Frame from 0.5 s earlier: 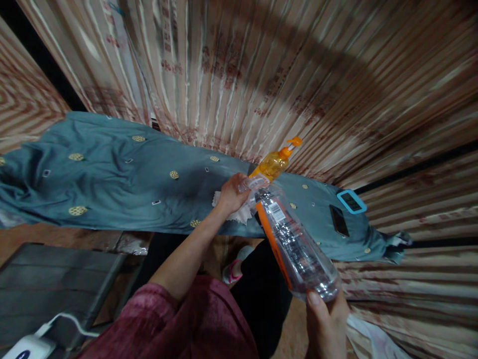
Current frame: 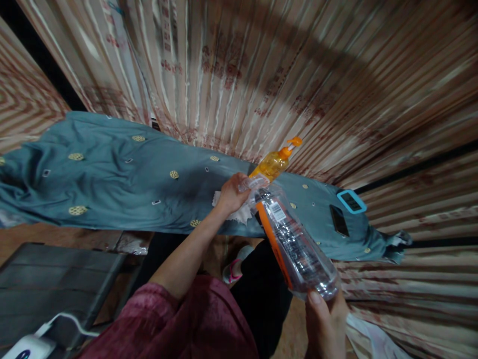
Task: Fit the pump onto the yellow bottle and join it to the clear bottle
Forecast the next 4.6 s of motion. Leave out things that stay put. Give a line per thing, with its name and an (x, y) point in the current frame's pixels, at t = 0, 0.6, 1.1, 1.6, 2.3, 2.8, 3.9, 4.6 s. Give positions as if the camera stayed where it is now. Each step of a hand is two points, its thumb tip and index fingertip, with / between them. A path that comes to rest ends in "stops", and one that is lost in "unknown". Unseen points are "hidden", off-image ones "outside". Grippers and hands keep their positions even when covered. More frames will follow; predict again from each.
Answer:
large clear bottle with silver and orange label: (297, 245) (293, 244) (282, 237) (276, 233) (274, 233) (280, 232) (277, 229) (281, 236)
left hand: (255, 188)/(247, 185) (252, 189)/(247, 185) (250, 189)/(247, 185) (254, 190)/(247, 174) (263, 190)/(256, 174) (303, 239)/(283, 187) (255, 190)/(253, 182) (254, 191)/(253, 183)
right hand: (306, 279)/(311, 259) (308, 279)/(304, 251) (306, 264)/(289, 261) (297, 258)/(282, 245) (298, 260)/(277, 248) (314, 274)/(271, 246) (297, 258)/(290, 242) (304, 265)/(293, 253)

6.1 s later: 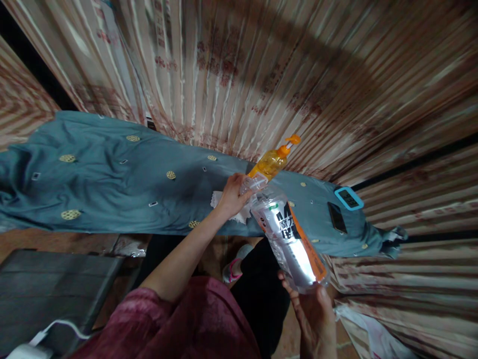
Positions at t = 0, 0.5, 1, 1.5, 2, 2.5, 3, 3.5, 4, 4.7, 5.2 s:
right hand: (309, 276)/(302, 259) (313, 276)/(306, 257) (324, 277)/(305, 260) (327, 276)/(308, 250) (329, 277)/(309, 250) (328, 281)/(308, 261) (321, 286)/(305, 270) (316, 288)/(301, 274) (314, 289)/(306, 262) (316, 288)/(304, 264) (313, 286)/(304, 265)

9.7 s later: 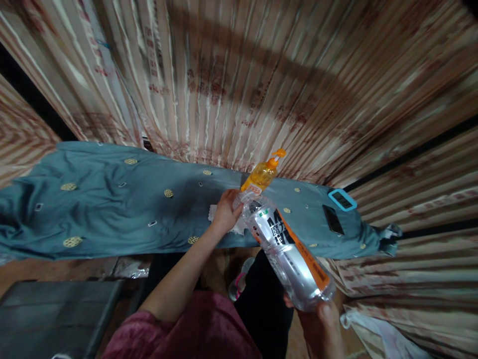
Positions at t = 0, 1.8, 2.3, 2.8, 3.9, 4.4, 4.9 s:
right hand: (314, 292)/(302, 271) (308, 295)/(297, 279) (308, 294)/(295, 280) (310, 295)/(299, 275) (309, 297)/(301, 277) unknown

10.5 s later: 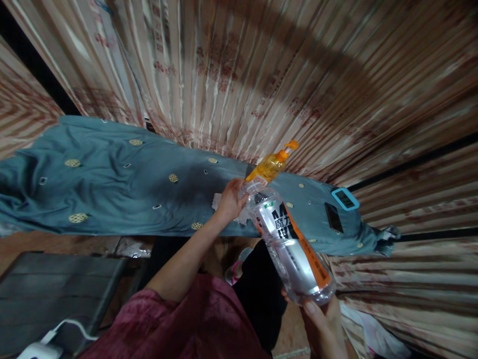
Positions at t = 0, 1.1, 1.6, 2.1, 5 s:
right hand: (300, 290)/(296, 277) (297, 288)/(299, 269) stops

